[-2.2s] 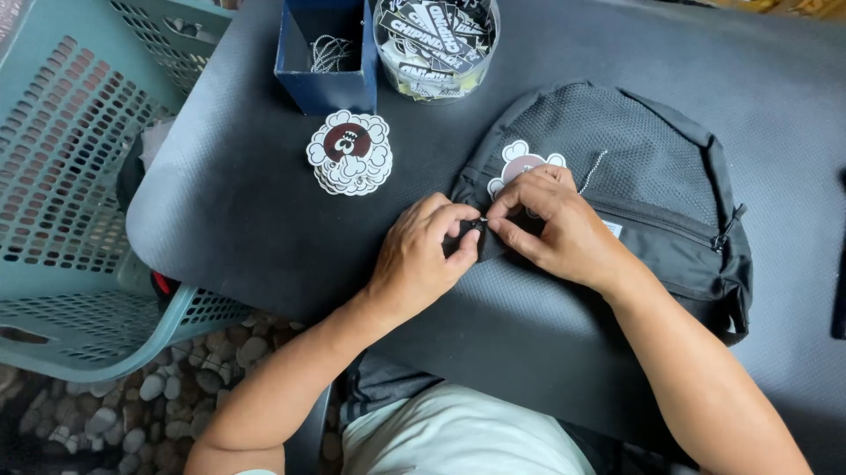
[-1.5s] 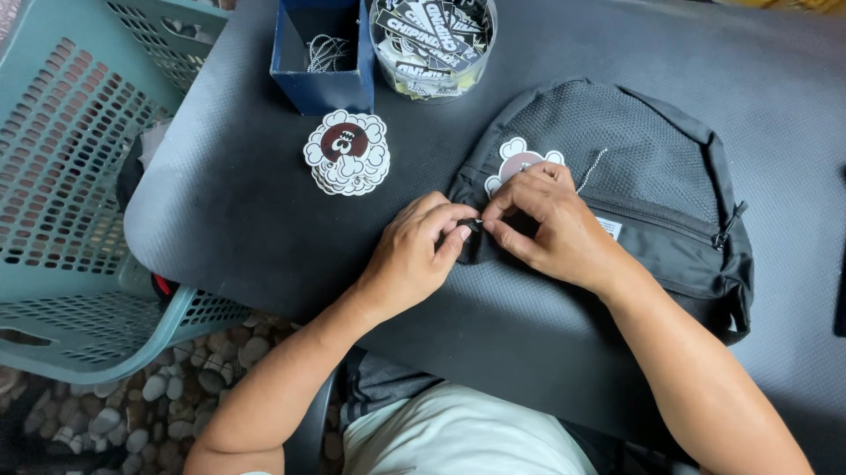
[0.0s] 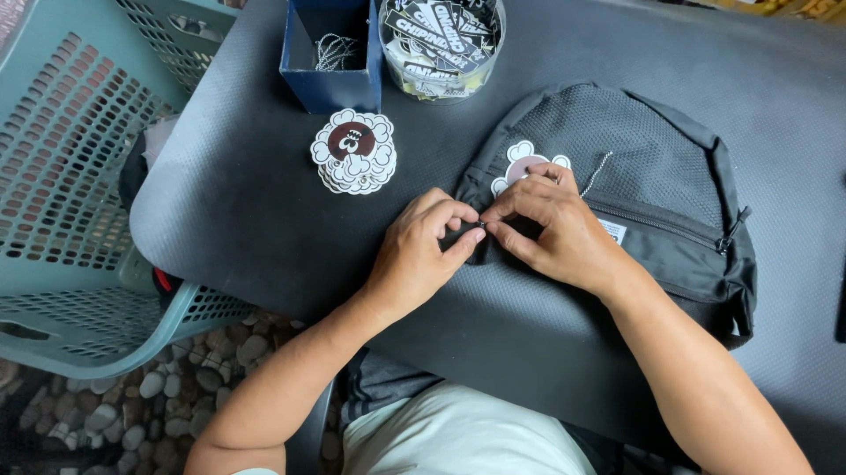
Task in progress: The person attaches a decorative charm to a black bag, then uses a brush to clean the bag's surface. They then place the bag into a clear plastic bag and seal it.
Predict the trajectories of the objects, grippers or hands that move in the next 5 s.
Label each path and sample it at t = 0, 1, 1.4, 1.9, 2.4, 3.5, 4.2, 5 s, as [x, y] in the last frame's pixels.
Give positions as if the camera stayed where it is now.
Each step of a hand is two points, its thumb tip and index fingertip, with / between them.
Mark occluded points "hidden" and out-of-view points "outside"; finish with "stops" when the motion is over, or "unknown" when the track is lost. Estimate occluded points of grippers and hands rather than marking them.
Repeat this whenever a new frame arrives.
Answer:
skull-and-crossbones charm with ball chain: [530, 173] [530, 180] [528, 180] [518, 176] [499, 187] [500, 191] [501, 194] [498, 199]
left hand: [481, 233]/[474, 220] [477, 233]/[471, 237] [476, 214]/[470, 219] [511, 165]/[501, 165] [549, 141]/[548, 114] [548, 145]/[541, 121] [549, 166]/[555, 121] [545, 173]/[548, 162]
right hand: [487, 228]/[488, 223] [598, 185]/[584, 155] [592, 190]/[590, 178] [579, 182]/[575, 179] [562, 161]/[561, 155] [561, 157]/[571, 146] [549, 171]/[559, 140] [579, 148]/[580, 137]

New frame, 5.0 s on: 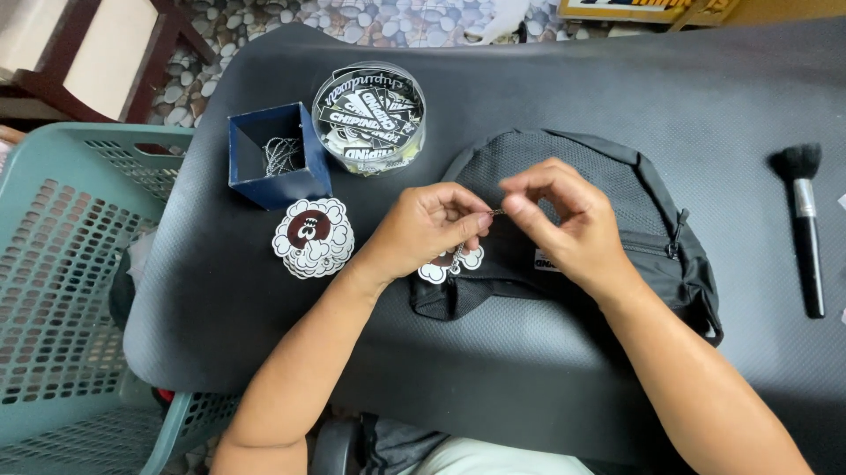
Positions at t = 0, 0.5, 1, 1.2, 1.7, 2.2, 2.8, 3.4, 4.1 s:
skull-and-crossbones charm with ball chain: [448, 256] [448, 258] [449, 259] [448, 259] [455, 256] [455, 240] [446, 241] stops
left hand: [486, 223]/[488, 210] [485, 226]/[487, 212] [486, 227]/[487, 217] [480, 231]/[486, 219] [486, 235]/[490, 220] [461, 242]/[460, 238] [462, 251]/[459, 247] [461, 251]/[456, 244] [461, 249]/[451, 245]
right hand: [506, 197]/[504, 187] [493, 215]/[495, 211] [487, 223]/[484, 212] [491, 226]/[486, 221] [504, 215]/[507, 209] [501, 239]/[499, 237] [503, 241]/[481, 233] [473, 251]/[460, 236] [470, 253]/[453, 239]

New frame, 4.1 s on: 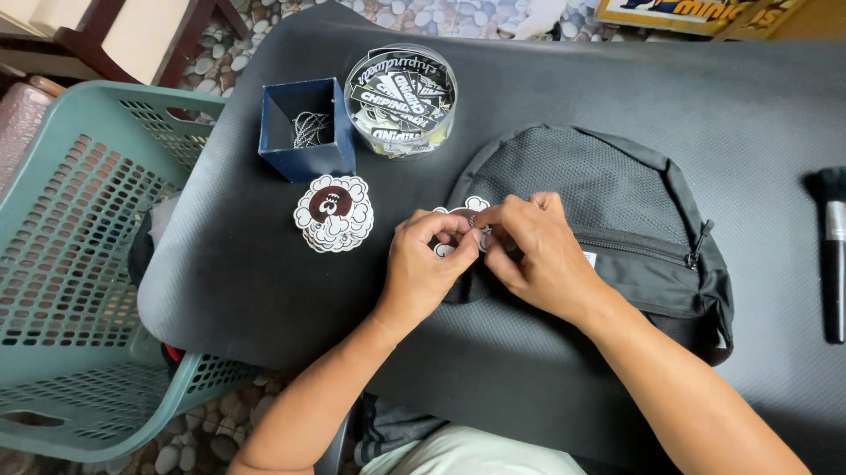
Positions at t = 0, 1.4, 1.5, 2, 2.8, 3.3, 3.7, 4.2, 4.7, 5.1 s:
right hand: [489, 241]/[474, 225] [485, 236]/[487, 220] [485, 235]/[485, 220] [490, 231]/[497, 219] [480, 230]/[483, 231] [479, 227]/[478, 227] [479, 228]/[484, 226] [480, 230]/[481, 223] [483, 228]/[489, 226] [484, 229]/[487, 227]

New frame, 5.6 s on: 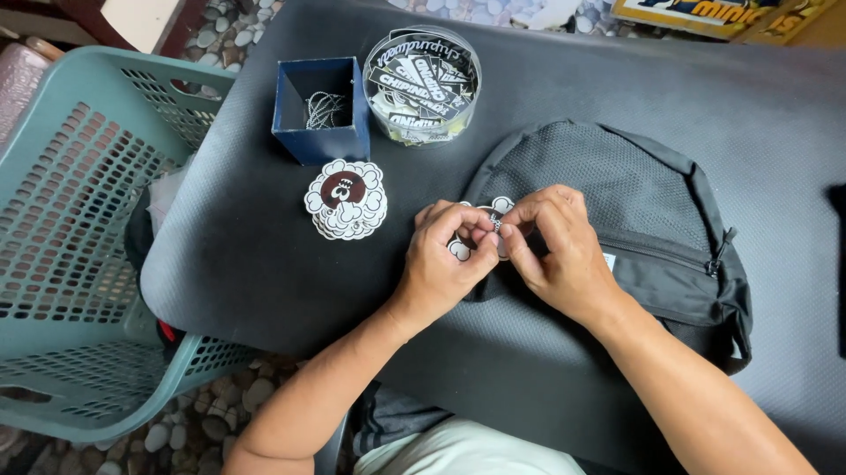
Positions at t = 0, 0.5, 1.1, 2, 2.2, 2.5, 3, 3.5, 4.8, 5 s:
left hand: [493, 240]/[489, 231] [496, 235]/[490, 226] [497, 232]/[490, 227] [497, 235]/[492, 229] [499, 233]/[494, 227] [502, 228]/[497, 221] [501, 228]/[496, 222] [507, 226]/[503, 215] [505, 227]/[496, 223] [506, 228]/[501, 223]
right hand: [502, 227]/[505, 227] [504, 222]/[508, 222] [507, 222]/[510, 223] [507, 223]/[512, 222] [507, 222]/[513, 221] [510, 221]/[514, 218] [510, 220]/[514, 217] [513, 219]/[515, 215] [516, 228]/[517, 213] [515, 223]/[514, 221]

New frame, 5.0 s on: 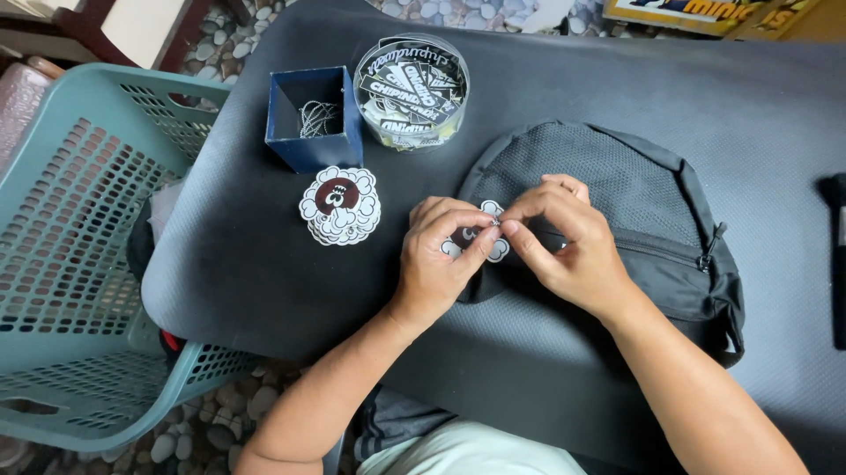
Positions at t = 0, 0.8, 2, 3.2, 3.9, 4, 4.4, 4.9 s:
black mesh zippered bag: [601, 230] [601, 230] [601, 230] [586, 223] [599, 222] [608, 222] [604, 208] [596, 206]
skull-and-crossbones charm with ball chain: [473, 231] [470, 228] [509, 196] [501, 211] [518, 209] [523, 208] [533, 201] [531, 242]
left hand: [498, 229]/[492, 225] [493, 226]/[486, 219] [477, 235]/[473, 212] [505, 285]/[492, 244] [518, 256]/[520, 248] [524, 250]/[525, 240] [531, 234]/[534, 227] [478, 266]/[488, 226]
right hand: [506, 225]/[505, 223] [488, 248]/[494, 225] [527, 213]/[535, 157] [660, 347]/[733, 262] [603, 332]/[606, 320] [571, 318]/[571, 291] [536, 255]/[536, 264] [522, 244]/[533, 231]

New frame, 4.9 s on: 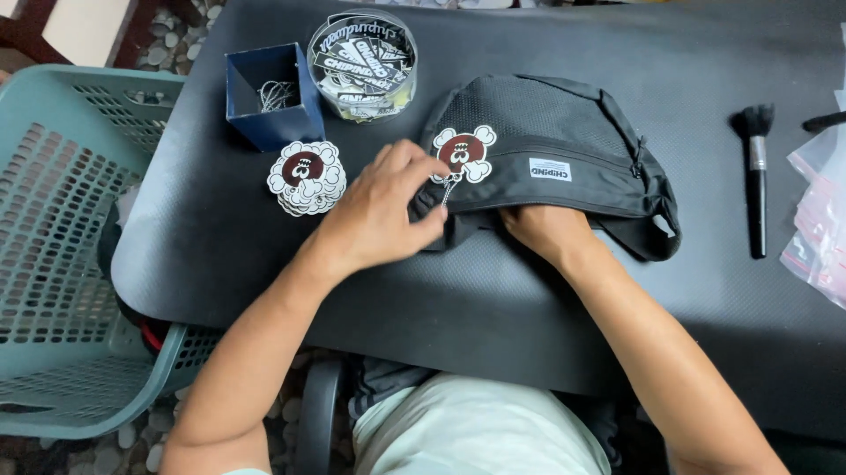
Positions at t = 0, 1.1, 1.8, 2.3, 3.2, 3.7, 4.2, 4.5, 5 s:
black mesh zippered bag: [545, 153] [541, 149] [558, 191] [562, 181] [549, 184] [556, 187] [552, 188] [556, 187] [563, 183]
left hand: [442, 215]/[447, 176] [445, 195]/[452, 176] [516, 202]/[543, 182] [526, 210]/[556, 193] [563, 238]/[549, 167] [574, 201]/[570, 113] [529, 155]/[508, 95] [492, 172]/[473, 117] [478, 119]/[470, 107]
right hand: [482, 196]/[493, 185] [529, 198]/[542, 181] [574, 246]/[575, 245] [539, 229]/[550, 233] [627, 227]/[650, 184] [561, 194]/[597, 134] [623, 164]/[660, 116] [631, 167]/[666, 133] [641, 132]/[650, 125]

